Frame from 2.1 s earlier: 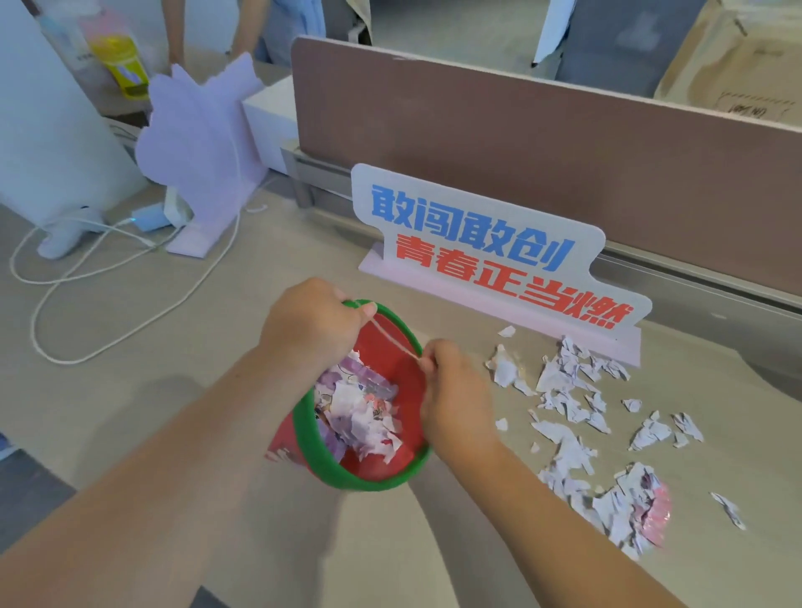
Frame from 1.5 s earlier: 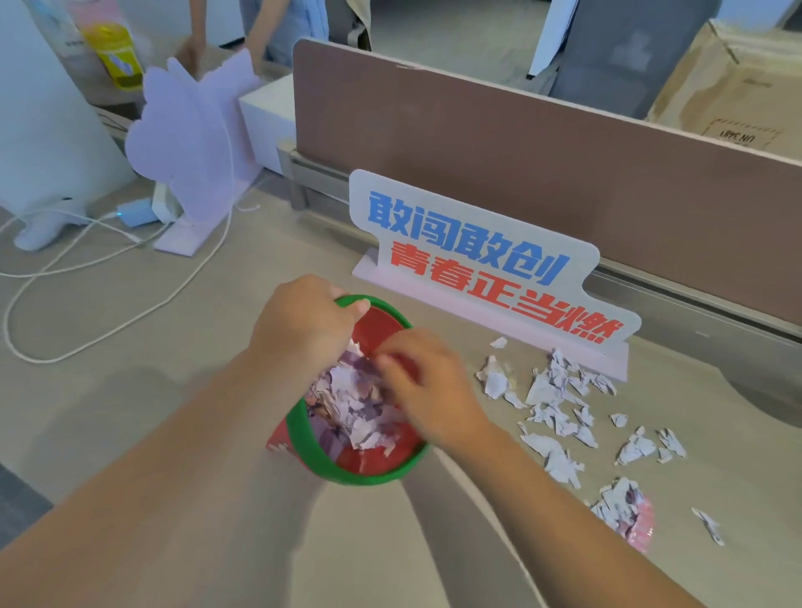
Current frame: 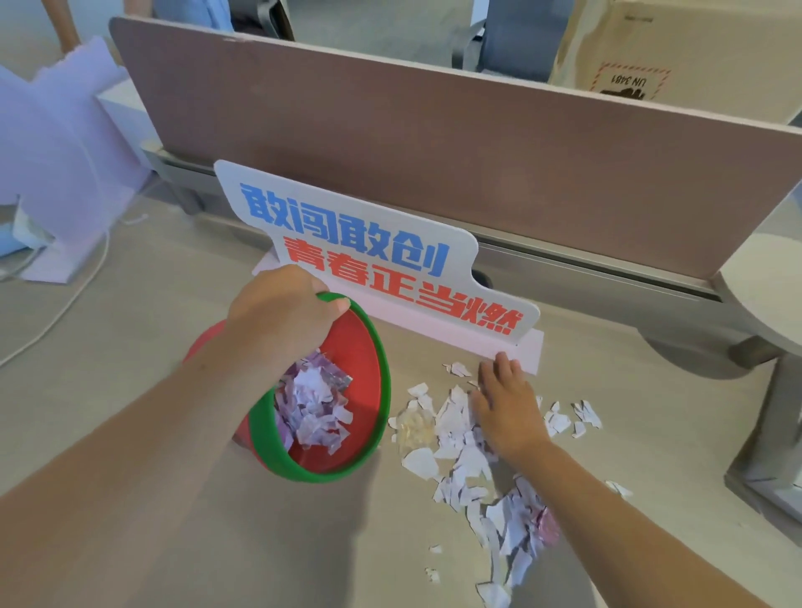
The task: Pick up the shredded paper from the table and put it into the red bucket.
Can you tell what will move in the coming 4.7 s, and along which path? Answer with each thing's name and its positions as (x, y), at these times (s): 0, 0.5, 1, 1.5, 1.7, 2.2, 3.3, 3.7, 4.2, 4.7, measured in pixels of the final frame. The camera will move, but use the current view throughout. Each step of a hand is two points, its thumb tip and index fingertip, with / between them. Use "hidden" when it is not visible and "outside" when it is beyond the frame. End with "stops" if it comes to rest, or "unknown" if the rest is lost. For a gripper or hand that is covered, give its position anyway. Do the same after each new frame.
red bucket with green rim: (313, 391) (296, 388) (304, 395) (311, 437) (328, 453) (307, 490) (246, 467) (223, 461) (252, 448) (286, 445)
shredded paper scraps: (479, 464) (472, 472) (481, 467) (467, 478) (469, 474) (468, 467) (403, 432) (236, 464) (445, 532) (459, 491)
left hand: (343, 290)/(335, 289) (310, 284)/(305, 289) (326, 293)/(317, 296) (334, 328)/(329, 323) (357, 344)/(346, 345) (348, 386)/(330, 393) (252, 360)/(255, 360) (232, 342)/(237, 342) (273, 339)/(265, 332) (315, 341)/(300, 322)
right hand: (476, 386)/(479, 378) (443, 365)/(450, 346) (565, 404)/(566, 397) (532, 452)/(532, 423) (579, 473)/(593, 453) outside/(492, 517) (391, 427)/(402, 431) (195, 429)/(245, 404) (329, 442)/(338, 417) (435, 517)/(499, 467)

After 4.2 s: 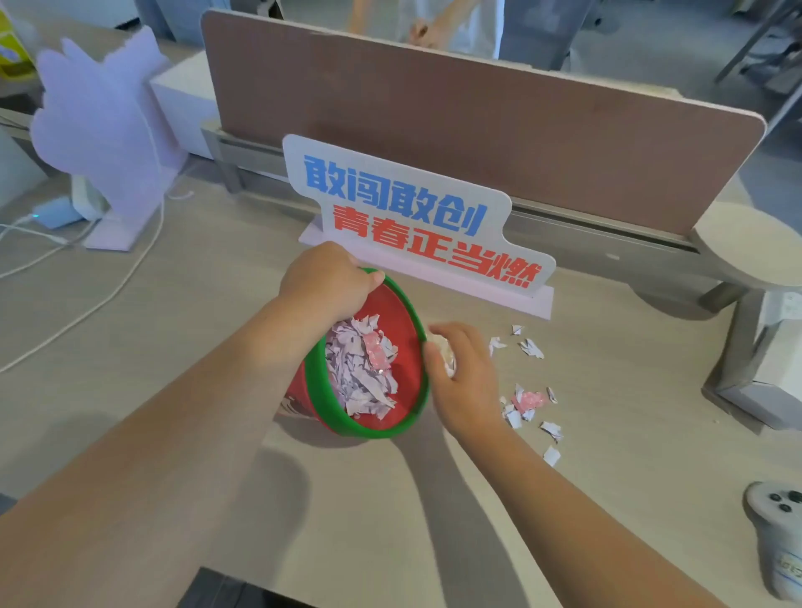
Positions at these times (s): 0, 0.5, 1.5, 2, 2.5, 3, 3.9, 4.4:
red bucket with green rim: (360, 357) (383, 357) (361, 348) (357, 355) (343, 357) (337, 370) (281, 347) (293, 352)
shredded paper scraps: (524, 399) (513, 394) (450, 366) (453, 327) (352, 355) (352, 377) (270, 353) (285, 359)
small bunch of white paper scraps: hidden hidden hidden hidden (493, 402) (488, 398) (416, 382) (412, 376)
left hand: (380, 268)/(363, 269) (409, 271)/(388, 262) (368, 260)/(358, 278) (361, 268)/(356, 284) (356, 265)/(346, 286) (349, 279)/(332, 305) (289, 256)/(268, 285) (304, 264)/(286, 290)
right hand: (429, 343)/(427, 330) (489, 424)/(536, 385) (430, 373)/(433, 371) (443, 311)/(444, 318) (339, 324)/(338, 322) (492, 365)/(500, 354) (420, 377)/(423, 355) (408, 396)/(406, 371)

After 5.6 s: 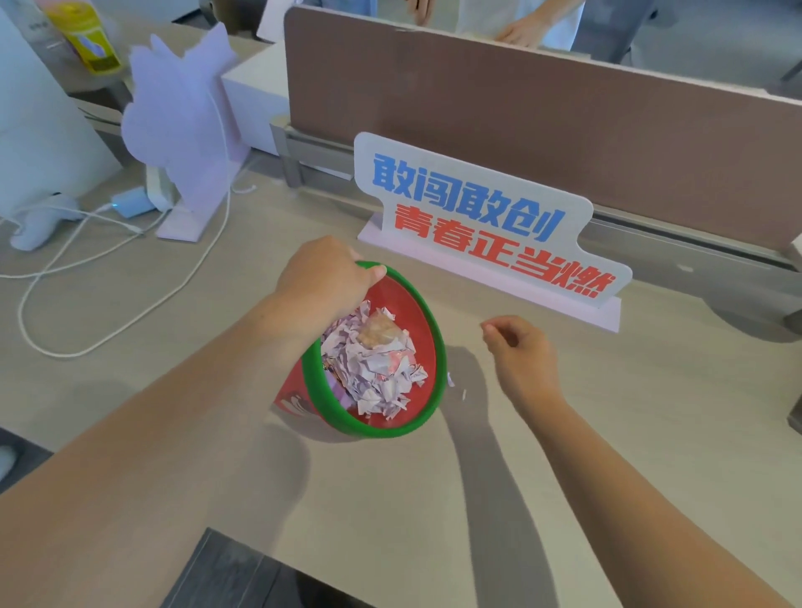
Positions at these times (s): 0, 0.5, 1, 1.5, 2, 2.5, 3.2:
red bucket with green rim: (368, 353) (364, 349) (358, 345) (312, 371) (313, 371) (387, 351) (436, 371)
shredded paper scraps: (376, 361) (369, 358) (363, 357) (318, 378) (322, 374) (401, 353) (437, 381)
left hand: (383, 262)/(368, 284) (377, 260)/(355, 284) (366, 255)/(349, 280) (323, 279)/(302, 306) (301, 276)/(303, 297) (322, 281)/(337, 289) (383, 300)/(396, 312)
right hand: (487, 327)/(478, 327) (463, 389)/(458, 393) (423, 420)/(424, 405) (432, 401)/(428, 406) (401, 342)/(393, 348) (459, 308)/(440, 295) (502, 326)/(483, 320)

